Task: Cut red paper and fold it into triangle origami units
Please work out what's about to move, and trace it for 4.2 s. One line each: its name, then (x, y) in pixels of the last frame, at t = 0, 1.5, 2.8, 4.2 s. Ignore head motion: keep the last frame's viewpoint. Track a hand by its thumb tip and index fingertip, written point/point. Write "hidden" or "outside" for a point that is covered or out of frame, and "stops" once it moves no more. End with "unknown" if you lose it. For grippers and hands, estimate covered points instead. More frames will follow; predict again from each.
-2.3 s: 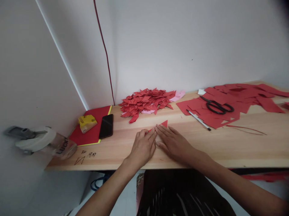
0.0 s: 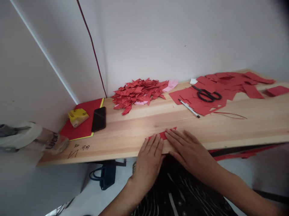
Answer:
folded red paper strip: (162, 135) (154, 112) (155, 114) (156, 116)
left hand: (162, 154)/(163, 141) (149, 111)/(149, 113) (151, 112)/(151, 112) (154, 119)/(156, 119)
right hand: (172, 149)/(165, 135) (159, 109)/(164, 113) (159, 112)/(162, 115) (159, 119)/(165, 120)

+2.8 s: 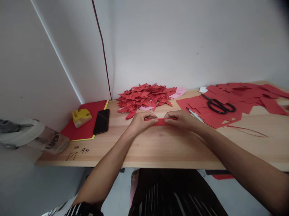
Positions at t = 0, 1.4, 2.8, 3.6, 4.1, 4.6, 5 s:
folded red paper strip: (161, 122) (162, 125) (163, 125) (158, 117) stops
left hand: (158, 120)/(157, 119) (160, 127)/(162, 128) (160, 123)/(160, 128) (152, 117)/(156, 116) (154, 116)/(159, 116) (153, 118)/(157, 118) (152, 117)/(157, 117)
right hand: (165, 121)/(168, 124) (165, 128)/(172, 130) (165, 127)/(172, 130) (167, 115)/(166, 115) (164, 119)/(163, 116) (163, 120)/(162, 120) (161, 121)/(162, 120)

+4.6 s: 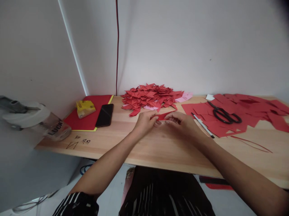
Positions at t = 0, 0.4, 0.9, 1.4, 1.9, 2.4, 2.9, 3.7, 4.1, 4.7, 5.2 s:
folded red paper strip: (163, 116) (162, 117) (162, 118) (163, 120) (164, 123) (163, 123) (164, 123) (165, 124) (162, 127) (160, 131) (163, 123)
left hand: (158, 118)/(161, 118) (157, 117)/(162, 117) (156, 118)/(162, 115) (155, 123)/(166, 122) (161, 122)/(165, 123) (162, 121)/(161, 122) (162, 122)/(162, 121) (164, 118)/(160, 113) (163, 121)/(160, 114) (165, 124)/(164, 117) (164, 122)/(162, 123)
right hand: (167, 121)/(166, 121) (165, 122)/(167, 121) (165, 124)/(166, 124) (168, 120)/(167, 121) (167, 120)/(167, 121) (166, 119)/(164, 121) (167, 119)/(166, 124) (167, 120)/(170, 126) (164, 123)/(169, 130) (165, 126)/(162, 126) (167, 122)/(166, 125)

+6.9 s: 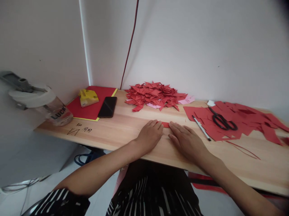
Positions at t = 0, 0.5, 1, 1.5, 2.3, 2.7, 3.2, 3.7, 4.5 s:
left hand: (162, 133)/(162, 127) (164, 127)/(161, 127) (163, 123)/(162, 125) (162, 122)/(162, 124) (162, 123)/(160, 125) (160, 123)/(159, 125) (161, 123)/(159, 125) (160, 123)/(159, 124) (157, 123)/(158, 123)
right hand: (170, 134)/(169, 124) (169, 126)/(168, 126) (168, 124)/(166, 126) (167, 124)/(169, 127) (168, 125)/(168, 126) (171, 127)/(167, 125) (169, 127)/(167, 125) (166, 125)/(167, 125) (168, 124)/(166, 124)

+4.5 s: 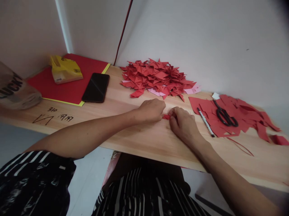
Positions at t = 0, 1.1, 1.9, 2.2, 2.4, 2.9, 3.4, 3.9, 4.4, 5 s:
folded red paper strip: (166, 117) (168, 108) (165, 112) (166, 112) (167, 114) (167, 116) (170, 114) (169, 115) (168, 116) (166, 118)
left hand: (160, 114)/(160, 114) (168, 102)/(166, 105) (165, 110)/(163, 113) (169, 110)/(164, 113) (163, 110)/(162, 113) (167, 131)/(167, 111) (166, 129)/(166, 111) (166, 128)/(168, 113) (165, 141)/(168, 124) (160, 139)/(166, 129)
right hand: (173, 116)/(170, 116) (175, 107)/(175, 112) (171, 108)/(170, 114) (173, 110)/(174, 115) (175, 111)/(175, 117) (169, 109)/(168, 113) (165, 124)/(162, 112) (169, 128)/(170, 115) (175, 123)/(169, 113) (169, 130)/(165, 118)

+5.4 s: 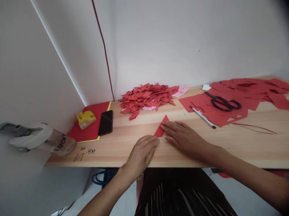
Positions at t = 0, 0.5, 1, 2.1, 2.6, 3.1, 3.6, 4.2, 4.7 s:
folded red paper strip: (161, 129) (166, 136) (170, 149) (171, 142) (170, 142) stops
left hand: (156, 149)/(163, 142) (165, 162)/(166, 149) (168, 169)/(174, 160) (169, 151)/(172, 152) (168, 152)/(172, 153) (168, 151)/(166, 149) (167, 151)/(169, 151) (167, 155)/(170, 151) (168, 155)/(170, 150)
right hand: (167, 136)/(161, 128) (177, 146)/(165, 136) (185, 168)/(169, 147) (182, 162)/(172, 151) (178, 154)/(175, 154) (177, 151)/(178, 154) (176, 150)/(178, 154) (177, 150)/(175, 151) (176, 150)/(178, 154)

